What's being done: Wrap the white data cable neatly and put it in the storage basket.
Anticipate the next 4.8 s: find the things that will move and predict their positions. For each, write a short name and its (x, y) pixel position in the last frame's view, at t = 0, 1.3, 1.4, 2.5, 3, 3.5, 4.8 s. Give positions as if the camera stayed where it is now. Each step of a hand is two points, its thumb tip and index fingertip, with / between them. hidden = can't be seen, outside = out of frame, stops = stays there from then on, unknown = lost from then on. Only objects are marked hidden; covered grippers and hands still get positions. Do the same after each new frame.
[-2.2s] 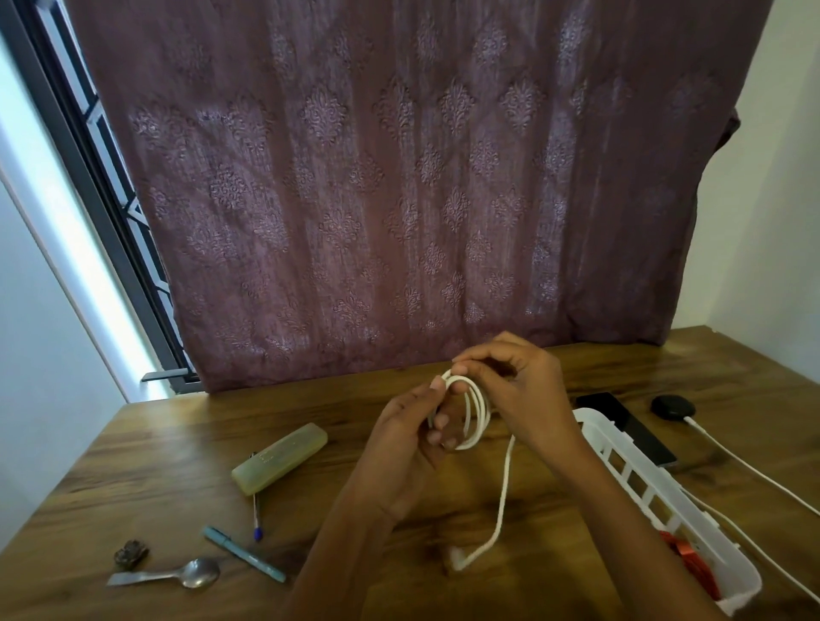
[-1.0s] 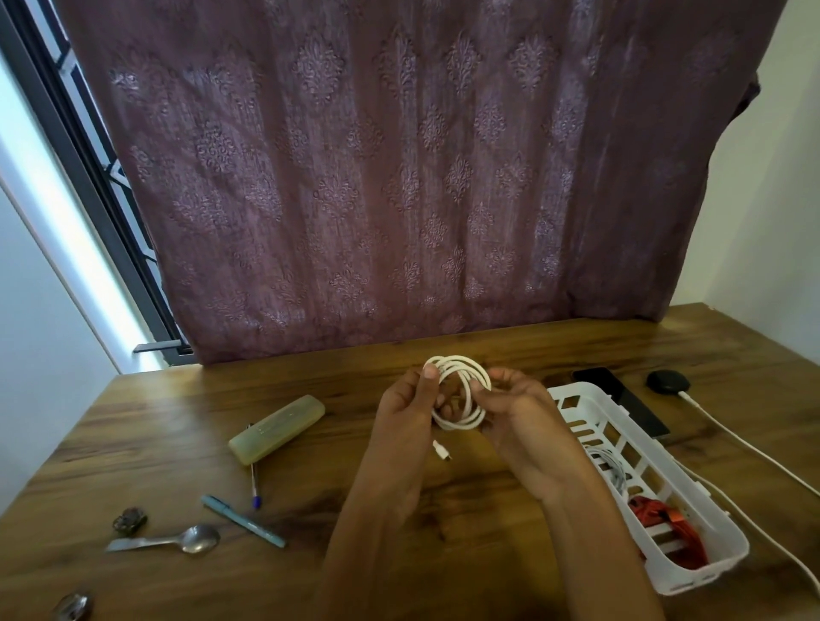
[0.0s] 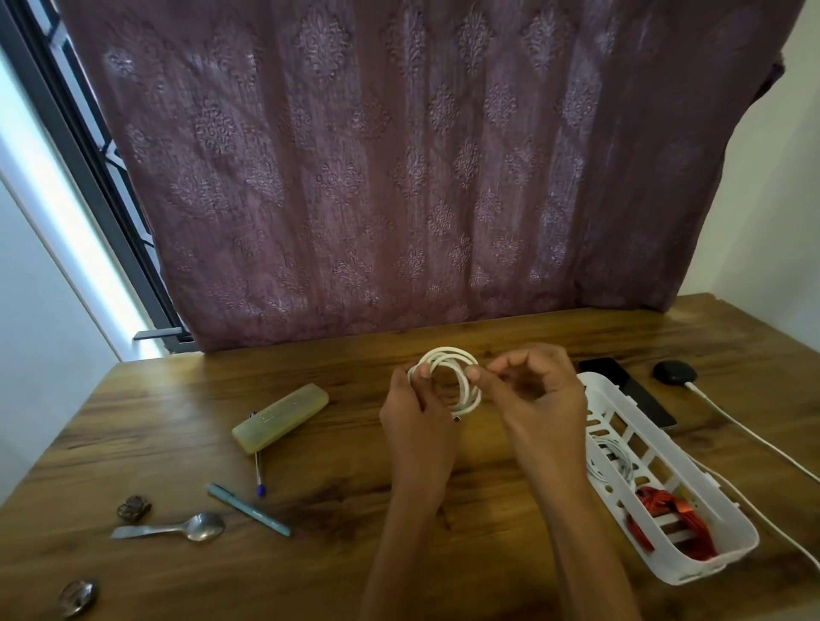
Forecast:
white data cable: (447, 380) (472, 402) (475, 401) (482, 412) (487, 411) (492, 404) (504, 401)
left hand: (418, 359)/(440, 378) (442, 380)/(470, 382) (446, 382)/(473, 381) (471, 385)/(490, 363) (463, 396)/(491, 340) (462, 381)/(468, 360) (484, 378)/(496, 363)
right hand: (468, 365)/(484, 367) (538, 377)/(525, 355) (533, 377)/(514, 358) (492, 393)/(486, 370) (492, 397)/(500, 366) (497, 386)/(509, 358) (528, 388)/(511, 403)

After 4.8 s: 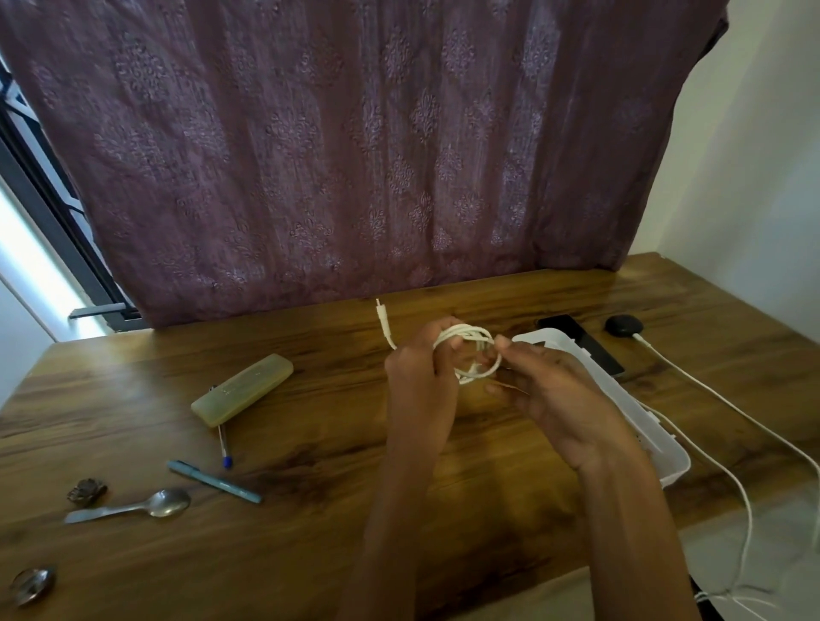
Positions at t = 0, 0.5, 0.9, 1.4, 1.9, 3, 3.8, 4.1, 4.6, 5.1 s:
white data cable: (469, 353) (471, 370) (465, 376) (457, 361) (438, 354) (434, 338) (420, 332) (401, 331) (425, 350) (423, 338)
left hand: (449, 333)/(461, 318) (457, 354)/(467, 332) (448, 357)/(459, 338) (443, 349)/(455, 337) (429, 357)/(429, 323) (419, 330)/(429, 311) (399, 324)/(408, 325) (384, 322)/(392, 320) (417, 315)/(414, 279) (395, 307)/(407, 295)
right hand: (492, 339)/(476, 354) (496, 336)/(486, 341) (490, 358)/(490, 352) (494, 339)/(491, 324) (459, 347)/(459, 312) (437, 311)/(427, 312) (437, 321)/(435, 342) (432, 307)/(429, 325) (429, 307)/(417, 312) (434, 299)/(430, 312)

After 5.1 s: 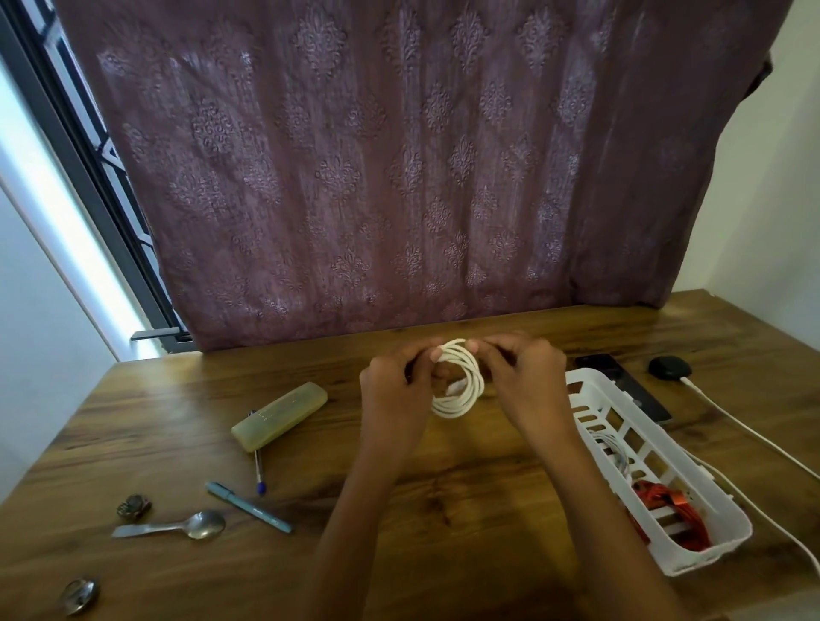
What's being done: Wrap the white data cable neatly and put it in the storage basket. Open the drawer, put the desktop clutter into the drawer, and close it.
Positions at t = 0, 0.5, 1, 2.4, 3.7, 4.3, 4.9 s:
white data cable: (455, 378) (442, 368) (447, 368) (448, 367) (591, 407) (575, 410) (580, 412)
left hand: (429, 346)/(440, 334) (416, 344)/(428, 330) (418, 348)/(434, 337) (425, 357)/(430, 326) (596, 430)/(578, 389) (594, 431)/(573, 392) (571, 439)/(541, 398)
right hand: (467, 339)/(463, 351) (444, 360)/(437, 354) (452, 350)/(424, 354) (463, 355)/(466, 380) (601, 417)/(607, 412) (599, 417)/(590, 411) (609, 397)/(599, 381)

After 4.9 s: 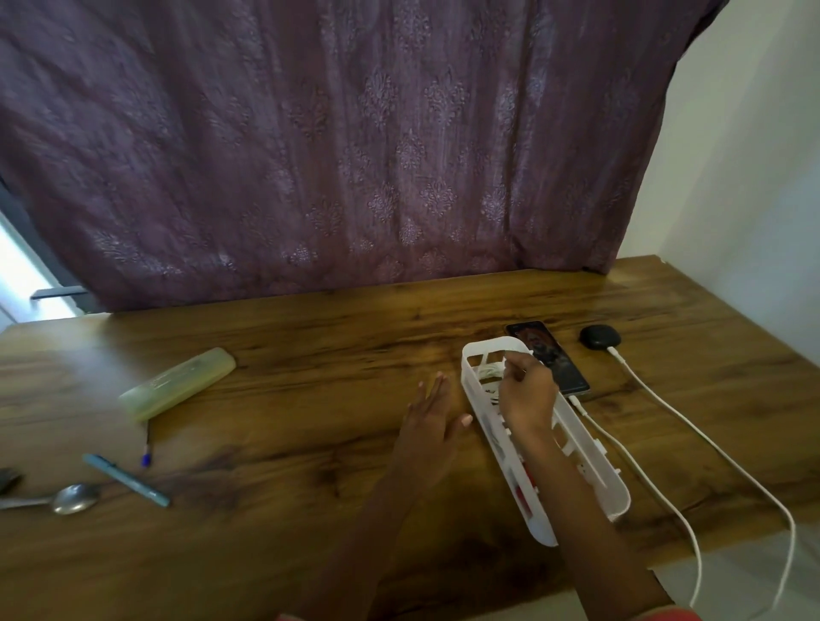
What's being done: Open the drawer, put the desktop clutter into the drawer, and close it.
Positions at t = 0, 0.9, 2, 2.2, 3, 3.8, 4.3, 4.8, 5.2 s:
left hand: (468, 413)/(446, 370) outside outside outside outside unknown
right hand: (515, 369)/(510, 352) outside outside outside outside unknown

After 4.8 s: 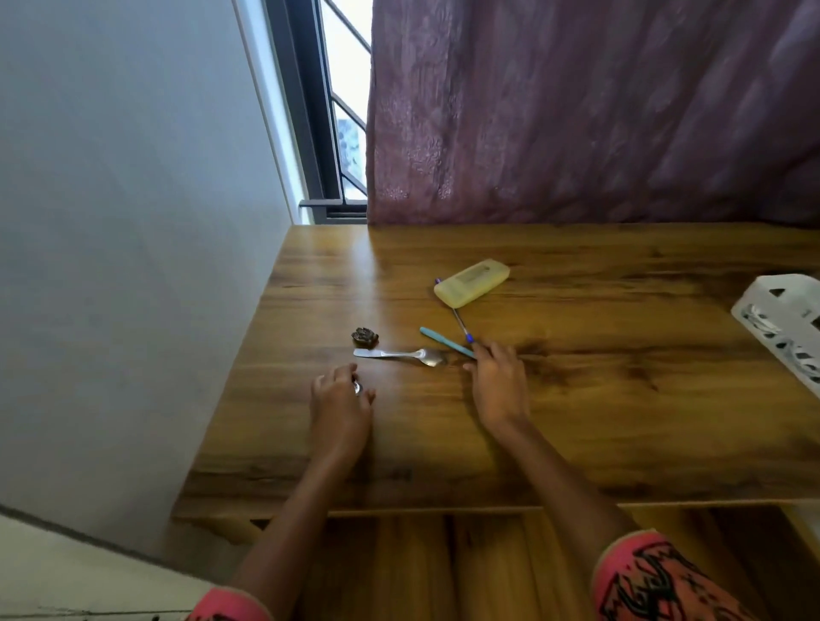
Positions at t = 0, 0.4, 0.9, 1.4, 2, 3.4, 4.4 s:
light blue pen: (455, 346) (465, 351) (661, 530) outside outside hidden outside
small round metal padlock: (356, 385) (363, 398) (602, 594) outside outside stops
metal spoon: (398, 355) (398, 355) (398, 355) (398, 355) (398, 355) (422, 380) outside
ballpoint pen with dark blue cap: (455, 311) (455, 311) (455, 311) (455, 311) (455, 311) (454, 344) outside
left hand: (369, 387)/(351, 363) (388, 399)/(368, 370) outside/(605, 547) outside outside (409, 395)/(411, 401) outside
right hand: (470, 360)/(475, 337) (487, 366)/(484, 356) (693, 593)/(687, 575) outside outside (474, 365)/(474, 367) outside

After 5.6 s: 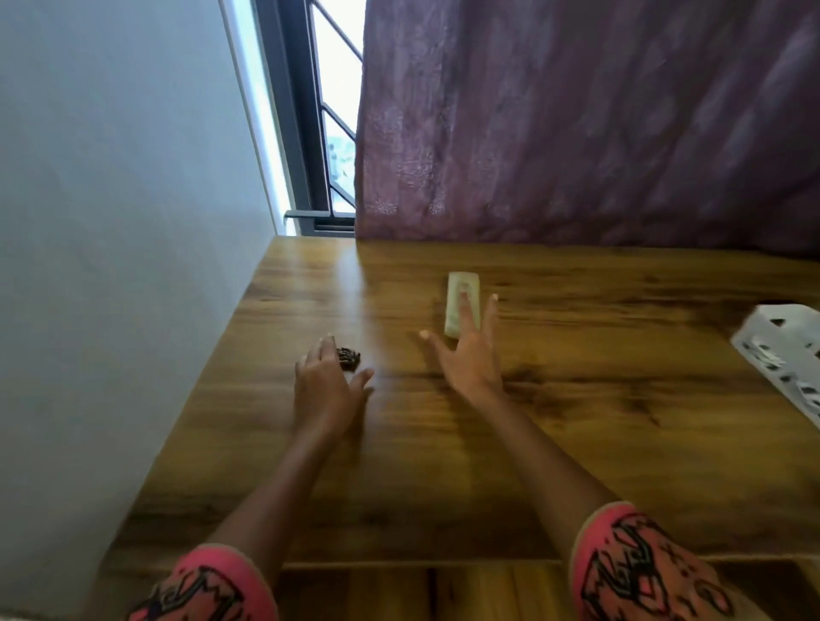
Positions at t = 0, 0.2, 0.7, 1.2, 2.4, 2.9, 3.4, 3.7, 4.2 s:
wooden drawer: (448, 597) (448, 597) (448, 597) (448, 597) (448, 597) outside outside outside (499, 576)
small dark hair clip: (347, 359) (345, 354) (343, 395) outside outside outside outside outside hidden
pale yellow plastic case: (463, 303) (461, 300) (456, 341) outside outside outside outside outside hidden
left hand: (368, 366)/(326, 335) (363, 353)/(328, 326) (358, 399)/(339, 365) outside outside outside outside outside (436, 599)/(385, 547)
right hand: (423, 330)/(465, 290) (427, 320)/(454, 298) (439, 371)/(459, 347) outside outside outside outside outside (497, 605)/(551, 545)

